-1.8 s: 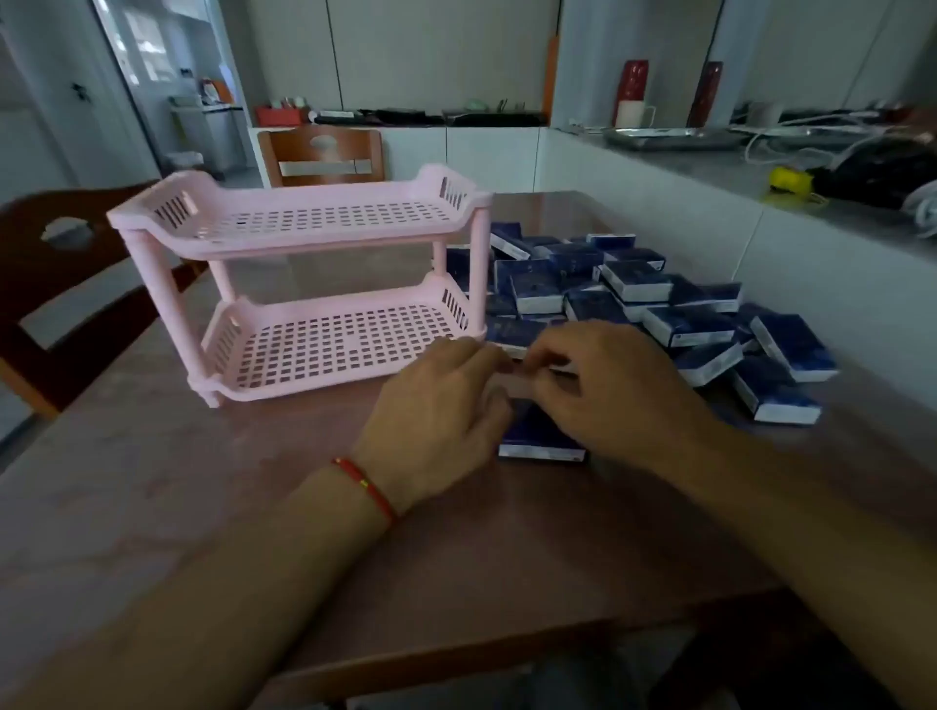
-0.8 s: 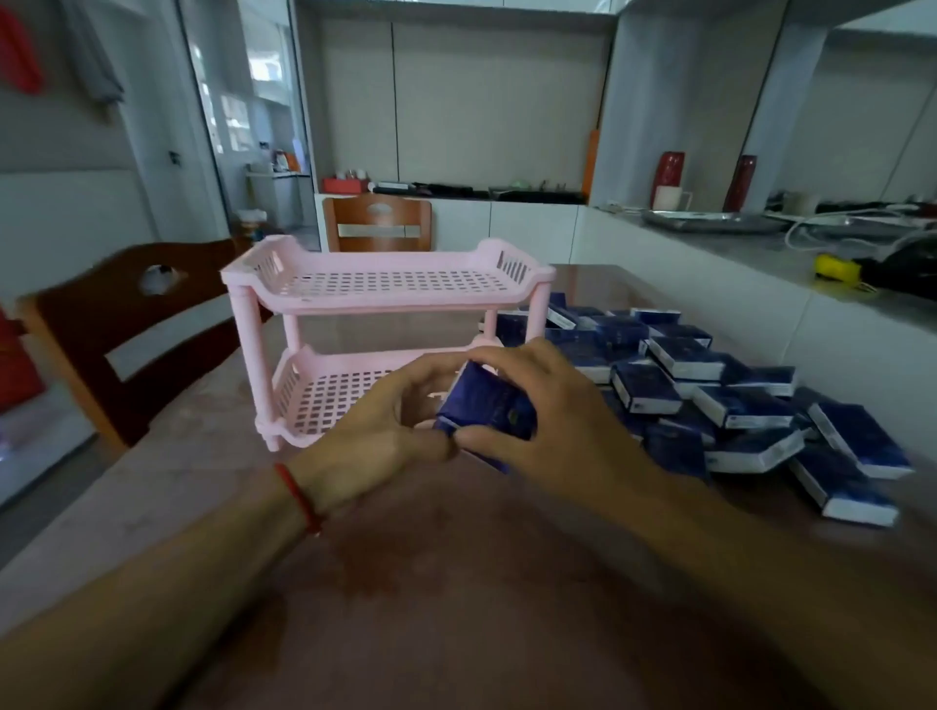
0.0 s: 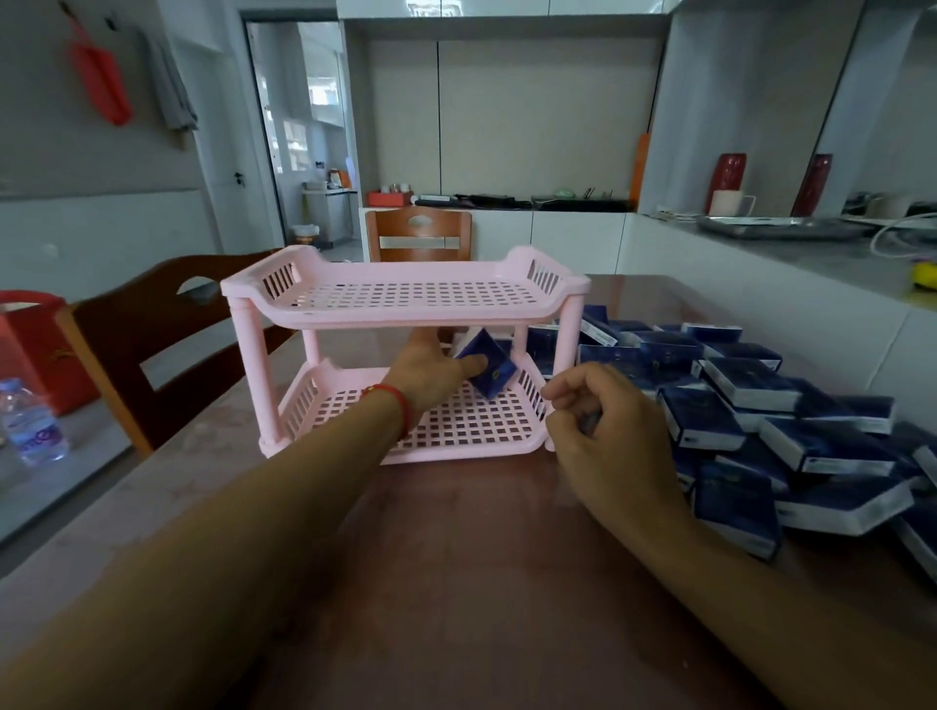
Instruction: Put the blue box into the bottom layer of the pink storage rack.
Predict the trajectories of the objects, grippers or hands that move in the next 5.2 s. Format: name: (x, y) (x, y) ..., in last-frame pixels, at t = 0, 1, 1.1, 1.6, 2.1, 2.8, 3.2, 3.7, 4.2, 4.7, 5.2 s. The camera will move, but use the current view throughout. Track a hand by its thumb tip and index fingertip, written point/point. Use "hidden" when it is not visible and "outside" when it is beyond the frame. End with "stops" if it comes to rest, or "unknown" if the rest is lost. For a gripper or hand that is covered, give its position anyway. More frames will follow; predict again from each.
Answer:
blue box: (735, 507) (735, 507) (735, 507) (735, 507) (735, 507) (702, 551) (654, 587) (604, 492) (534, 412) (433, 377) (480, 387)
blue box: (845, 505) (845, 505) (845, 505) (845, 505) (845, 505) (845, 505) (794, 496) (791, 476) (583, 430) (467, 406) (483, 417)
left hand: (483, 361)/(472, 328) (486, 392)/(476, 347) (487, 392)/(476, 346) (483, 388)/(470, 344) (479, 389)/(459, 325) (633, 524)/(647, 475) (649, 582)/(664, 519) (613, 512)/(628, 456) (547, 457)/(567, 386) (442, 387)/(432, 345) (471, 426)/(468, 373)
right hand: (552, 408)/(546, 393) (540, 402)/(572, 366) (541, 400)/(568, 366) (544, 400)/(568, 370) (556, 398)/(579, 364) (660, 573)/(652, 491) (761, 523)/(757, 483) (808, 502)/(757, 452) (562, 456)/(554, 390) (523, 392)/(525, 363) (579, 387)/(576, 360)

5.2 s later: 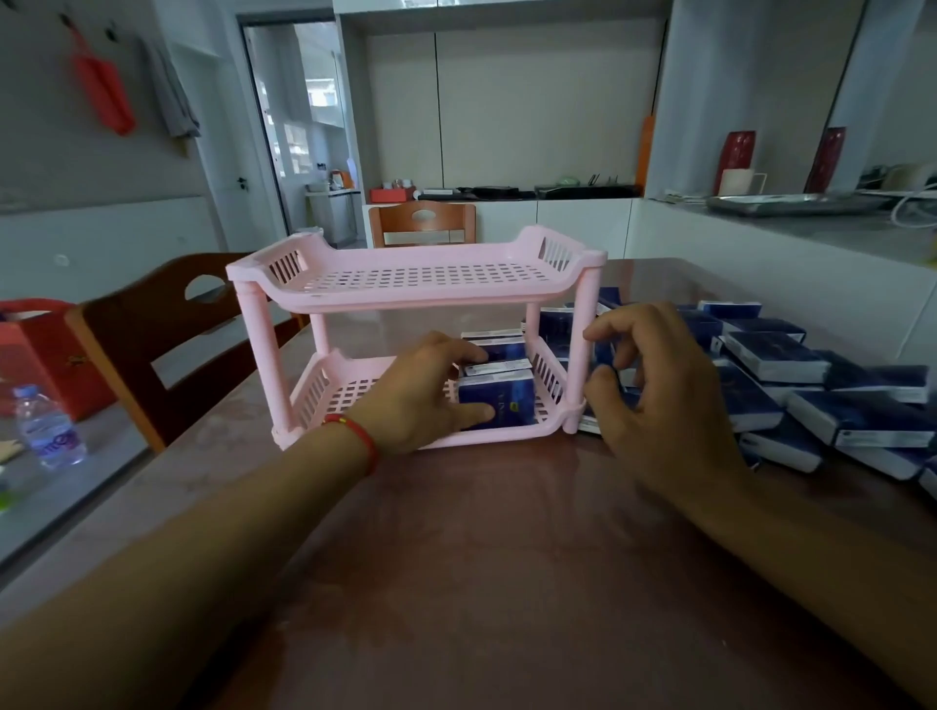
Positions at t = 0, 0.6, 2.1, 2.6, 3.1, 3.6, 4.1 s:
blue box: (498, 401) (499, 386) (518, 388) stops
blue box: (744, 534) (744, 534) (744, 534) (744, 534) (761, 563) (741, 566) (750, 572)
blue box: outside outside outside outside outside (905, 470) (853, 557)
left hand: (486, 410)/(481, 357) (502, 409)/(468, 311) (505, 408)/(474, 322) (471, 380)/(478, 346) (658, 478)/(651, 454) (652, 505)/(633, 431) (642, 493)/(649, 431)
right hand: (599, 361)/(595, 335) (568, 372)/(598, 307) (555, 392)/(573, 336) (660, 323)/(661, 330) (651, 521)/(644, 446) (902, 478)/(913, 458) (925, 562)/(875, 529)

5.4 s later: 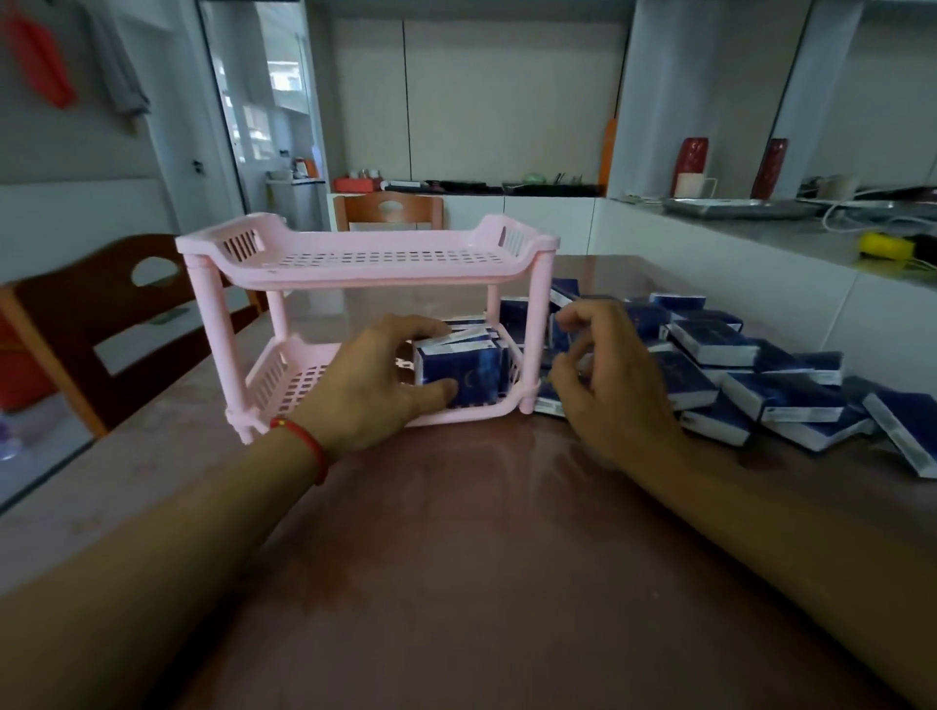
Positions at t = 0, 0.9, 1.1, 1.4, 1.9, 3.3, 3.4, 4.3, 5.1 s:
blue box: (457, 320) (457, 320) (457, 320) (457, 320) (457, 320) (396, 339) (397, 338) stops
blue box: (457, 341) (470, 355) (478, 353) (471, 354) stops
blue box: (461, 373) (474, 382) (482, 381) (474, 381) stops
blue box: (682, 379) (682, 379) (682, 379) (682, 379) (682, 379) (682, 379) (682, 379) (650, 374) (525, 410)
left hand: (453, 389)/(448, 331) (476, 404)/(468, 351) (493, 405)/(444, 324) (463, 400)/(449, 330) (464, 398)/(449, 342) (374, 340)/(363, 319) (376, 343)/(361, 318) (407, 359)/(418, 355) (510, 425)/(512, 384)
right hand: (562, 354)/(565, 322) (500, 378)/(509, 331) (500, 379)/(507, 328) (504, 375)/(517, 343) (503, 381)/(510, 345) (504, 380)/(511, 361) (506, 380)/(512, 361) (621, 386)/(646, 336) (563, 426)/(570, 392)

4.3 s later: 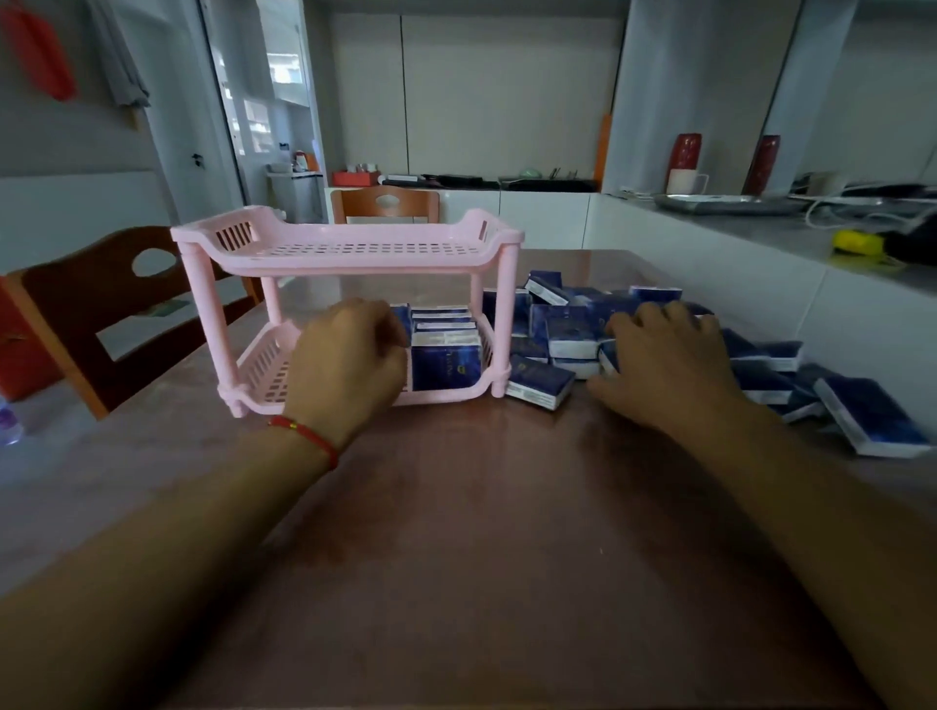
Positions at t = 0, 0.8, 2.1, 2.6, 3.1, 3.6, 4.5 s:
blue box: (615, 359) (492, 389) (397, 328) (351, 314) (379, 317) stops
blue box: (539, 384) (560, 386) (389, 360) (361, 340) (382, 344) (385, 343) (377, 343)
left hand: (387, 343)/(398, 339) (481, 404)/(483, 366) (370, 367)/(381, 330) (355, 348)/(336, 305) (377, 348)/(356, 291) (384, 356)/(361, 305) (488, 413)/(499, 401)
right hand: (588, 370)/(615, 324) (534, 407)/(543, 377) (507, 355)/(506, 371) (488, 377)/(511, 323) (485, 386)/(493, 342) (479, 390)/(492, 344) (639, 346)/(681, 308)

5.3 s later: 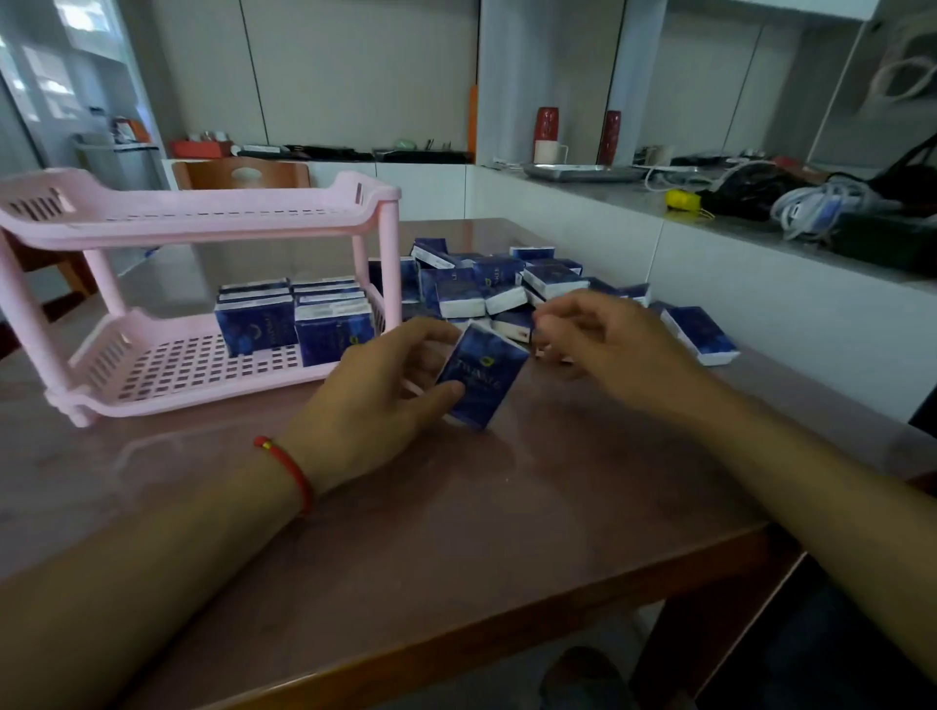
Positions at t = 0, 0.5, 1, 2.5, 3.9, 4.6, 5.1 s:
blue box: (483, 373) (454, 357) (397, 336) (245, 306) (241, 296) stops
blue box: (700, 334) (667, 309) (431, 354) (250, 339) (237, 306) stops
blue box: hidden hidden hidden hidden hidden (357, 349) (258, 344)
left hand: (456, 385)/(463, 336) (437, 354)/(440, 311) (407, 358)/(429, 323) (240, 346)/(230, 295) (335, 349)/(337, 344) (369, 353)/(379, 314) (251, 336)/(263, 300)
right hand: (544, 321)/(535, 319) (650, 330)/(671, 289) (449, 403)/(416, 317) (395, 330)/(392, 272) (524, 313)/(536, 304) (405, 306)/(403, 310) (413, 336)/(411, 320)

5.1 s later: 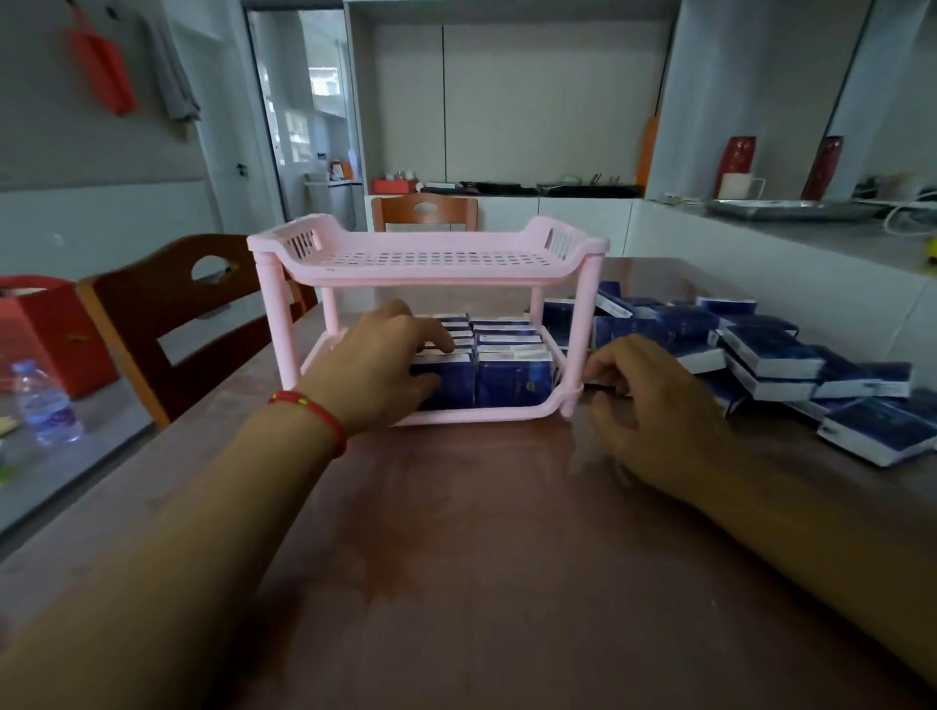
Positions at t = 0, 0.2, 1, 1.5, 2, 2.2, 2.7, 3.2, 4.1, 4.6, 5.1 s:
blue box: (770, 351) (770, 351) (745, 348) (692, 389) (601, 426) (592, 411) (568, 389) (554, 377) (346, 343) (172, 334) (337, 308)
blue box: (770, 382) (770, 382) hidden hidden (759, 371) (768, 343) (607, 416) (557, 421) (356, 393) (202, 379) (340, 339)
left hand: (438, 372)/(452, 338) (438, 381)/(446, 346) (599, 460)/(626, 436) (641, 434)/(623, 362) (589, 422)/(593, 391) (584, 410)/(583, 385) (575, 429)/(575, 367) (543, 421)/(568, 362) (320, 388)/(262, 304) (207, 386)/(196, 336) (340, 340)/(340, 303)
right hand: (594, 395)/(595, 378) (609, 393)/(604, 373) (724, 369)/(740, 324) (686, 350)/(665, 353) (751, 408)/(735, 349) (787, 341)/(770, 325) (598, 400)/(610, 354) (550, 420)/(561, 357) (378, 384)/(381, 332) (337, 390)/(337, 352) (433, 390)/(420, 359)

